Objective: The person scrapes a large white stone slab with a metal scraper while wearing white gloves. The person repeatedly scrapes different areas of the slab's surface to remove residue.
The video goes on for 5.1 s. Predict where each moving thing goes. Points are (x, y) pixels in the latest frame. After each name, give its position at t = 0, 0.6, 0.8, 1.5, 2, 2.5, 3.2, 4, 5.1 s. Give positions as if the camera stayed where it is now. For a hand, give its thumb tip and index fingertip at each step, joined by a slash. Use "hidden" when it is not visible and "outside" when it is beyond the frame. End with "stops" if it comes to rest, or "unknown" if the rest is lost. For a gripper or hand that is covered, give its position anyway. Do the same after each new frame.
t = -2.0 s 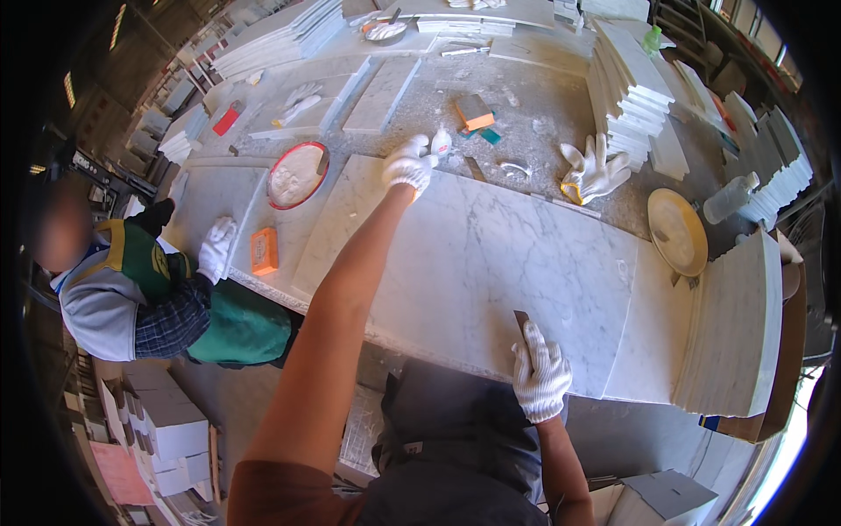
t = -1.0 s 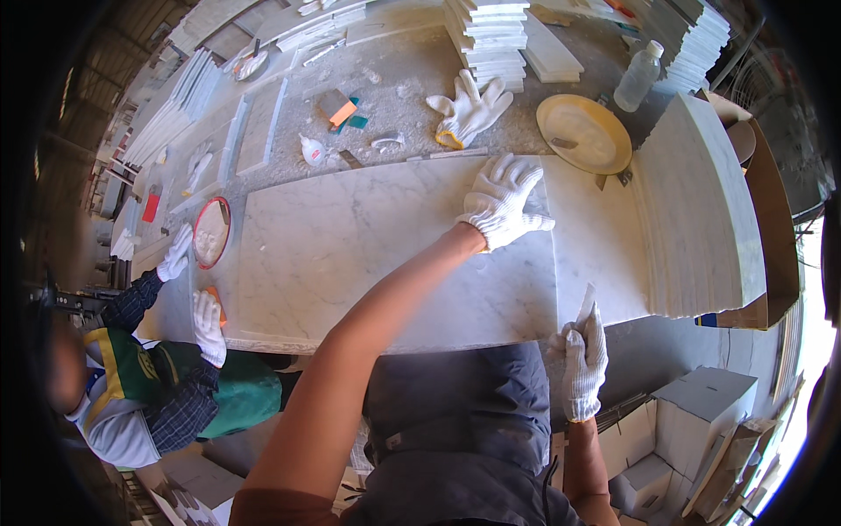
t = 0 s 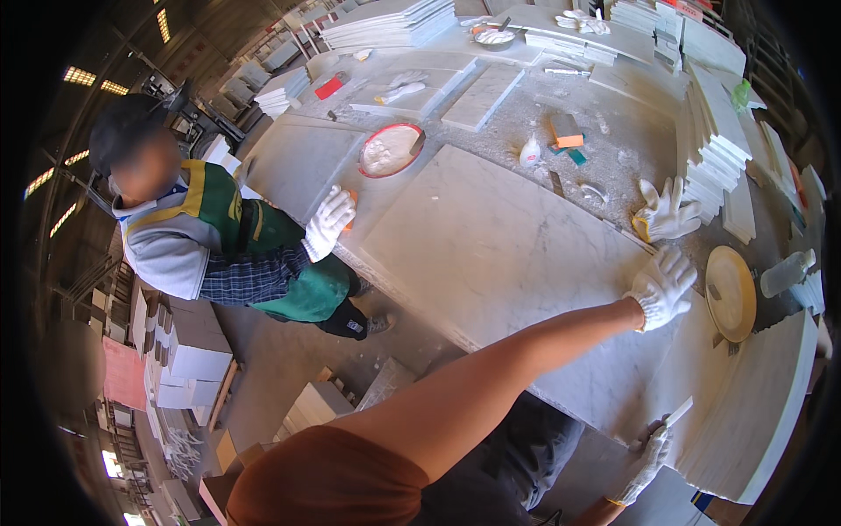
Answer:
flat metal scraper blade: (678, 413) (689, 329) (681, 306) (673, 296) (670, 296) (669, 301) (667, 303) (678, 302) (677, 401)
left hand: (687, 309)/(692, 272) (621, 288)/(629, 256) (567, 354)/(583, 326) (555, 379)/(569, 360) (564, 413)/(566, 364) (563, 414)/(565, 365) (563, 414)/(565, 365) (561, 412)/(567, 365) (621, 338)/(636, 311)
right hand: (664, 430)/(664, 416) (686, 354)/(696, 339) (683, 330)/(687, 317) (676, 320)/(682, 303) (673, 322)/(678, 305) (670, 326)/(677, 308) (666, 333)/(675, 313) (678, 325)/(683, 305) (661, 424)/(665, 404)

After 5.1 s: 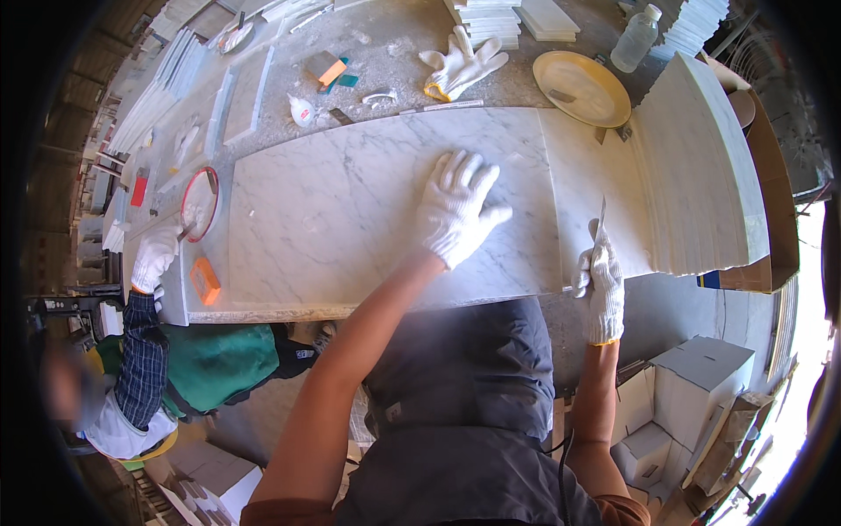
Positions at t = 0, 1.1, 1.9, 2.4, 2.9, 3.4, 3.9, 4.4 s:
flat metal scraper blade: (602, 214) (482, 196) (480, 194) (470, 198) (473, 196) (471, 198) (480, 208) (460, 231)
left hand: (496, 199)/(489, 165) (448, 289)/(444, 265) (456, 295)/(446, 268) (465, 302)/(448, 267) stops
right hand: (602, 246)/(593, 224) (505, 219)/(498, 199) (502, 214)/(495, 195) (486, 218)/(470, 187) (491, 233)/(480, 185) (499, 230)/(485, 191) (497, 251)/(494, 203) (480, 244)/(461, 215)

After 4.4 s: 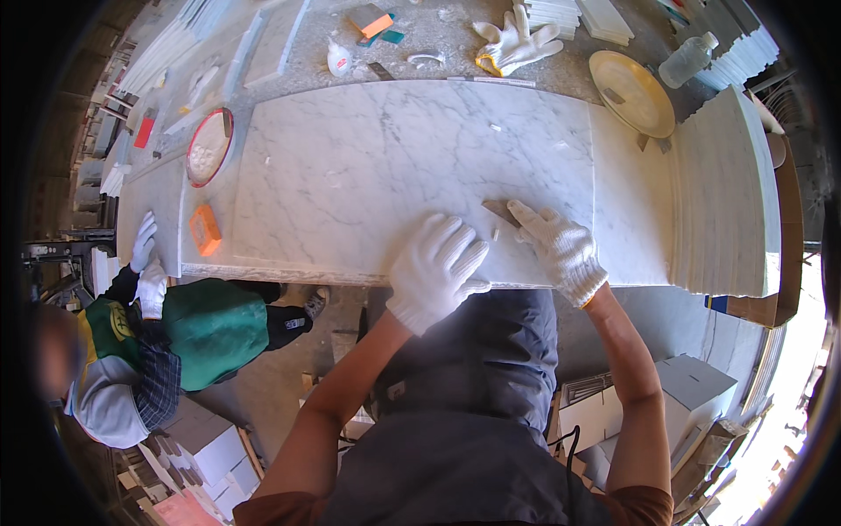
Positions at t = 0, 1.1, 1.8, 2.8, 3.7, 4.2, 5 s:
flat metal scraper blade: (499, 210) (571, 166) (614, 212) (412, 148) (329, 169) (323, 169) (325, 177)
left hand: (489, 285)/(481, 246) (488, 273)/(480, 215) (430, 237)/(409, 183) (348, 204)/(327, 159) (343, 243)/(333, 223) stops
right hand: (517, 228)/(504, 194) (579, 201)/(577, 177) (601, 232)/(588, 226) (432, 176)/(429, 159) (356, 173)/(333, 161) (352, 169)/(329, 160) (351, 181)/(330, 170)

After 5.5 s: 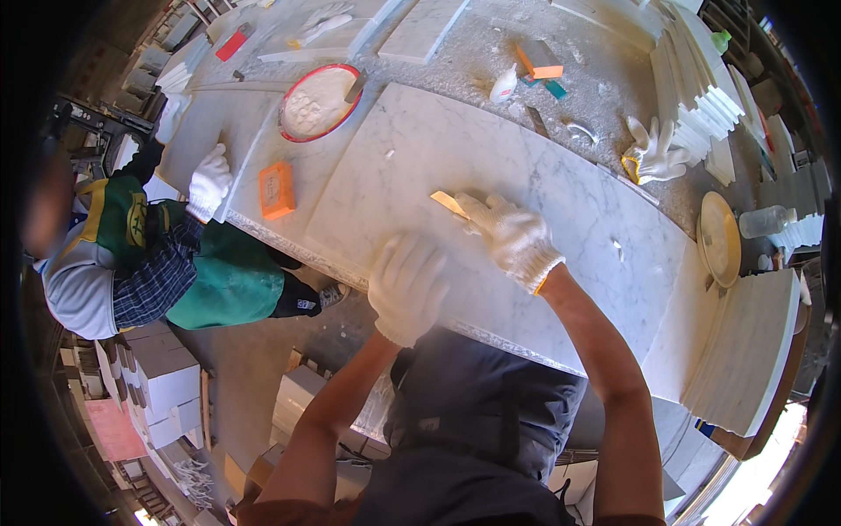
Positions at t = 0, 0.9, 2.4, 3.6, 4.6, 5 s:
flat metal scraper blade: (447, 203) (443, 224) (625, 319) (614, 334) (713, 282) (711, 262)
left hand: (440, 275)/(439, 253) (438, 274)/(442, 251) (466, 296)/(480, 265) (470, 278)/(476, 231) (494, 101)/(465, 70) (485, 83)/(479, 78)
right hand: (471, 223)/(457, 196) (470, 237)/(449, 214) (620, 350)/(635, 319) (613, 364)/(615, 346) (713, 310)/(714, 299) (720, 278)/(714, 278)

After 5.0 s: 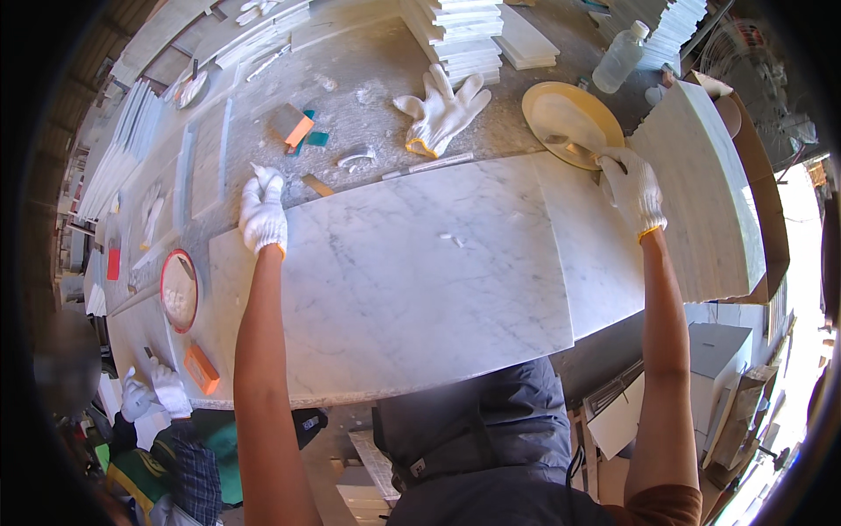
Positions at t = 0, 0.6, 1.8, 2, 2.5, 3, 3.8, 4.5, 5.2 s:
flat metal scraper blade: (582, 153) (580, 153) (329, 300) (321, 306) (348, 292) (323, 313) (314, 306) (313, 300) (371, 314)
small white glue bottle: (268, 179) (260, 192) (240, 368) (245, 363) (245, 366) (242, 371) (245, 367) (247, 365) (258, 350)
left hand: (273, 178)/(270, 175) (261, 189)/(266, 186) (265, 346)/(265, 345) (273, 340)/(256, 337) (276, 341)/(262, 339) (270, 343)/(260, 342) (274, 342)/(263, 339) (274, 341)/(261, 337) (279, 332)/(255, 323)
right hand: (604, 160)/(600, 163) (602, 154)/(595, 158) (353, 297)/(348, 284) (350, 305)/(341, 289) (363, 317)/(356, 323) (340, 320)/(331, 300) (335, 324)/(322, 301) (335, 319)/(318, 300) (396, 337)/(383, 316)

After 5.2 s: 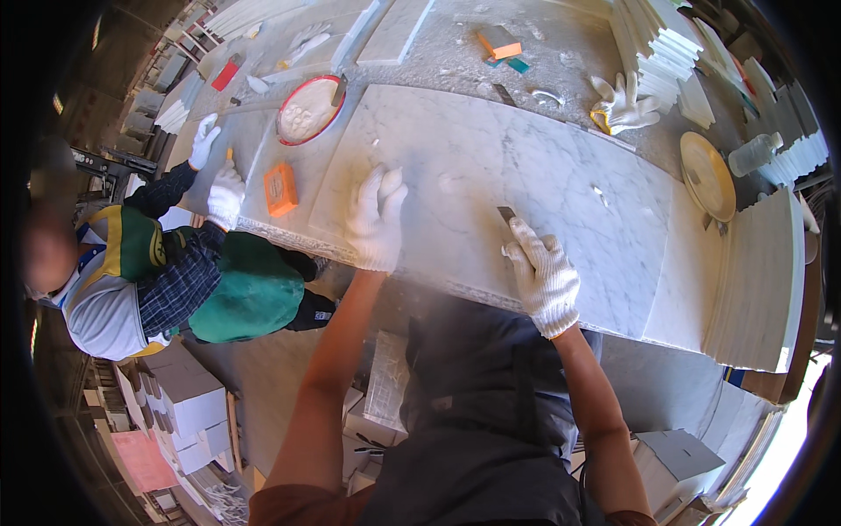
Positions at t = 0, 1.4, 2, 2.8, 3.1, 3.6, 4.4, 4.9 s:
flat metal scraper blade: (507, 216) (506, 215) (505, 215) (506, 215) (505, 215) (512, 213) (532, 210) (523, 194)
small white glue bottle: (389, 183) (404, 179) (405, 180) (406, 179) (405, 180) (406, 180) (393, 160) (450, 71)
left hand: (398, 190)/(382, 169) (397, 182)/(407, 165) (401, 182)/(407, 166) (403, 182)/(406, 168) (402, 182)/(406, 168) (398, 184)/(407, 167) (401, 167)/(390, 147) (466, 77)/(458, 75)
right hand: (515, 247)/(518, 222) (512, 247)/(515, 223) (508, 254)/(514, 222) (508, 253)/(514, 222) (508, 253)/(515, 221) (512, 252)/(521, 219) (534, 240)/(549, 204) (535, 216)/(539, 202)

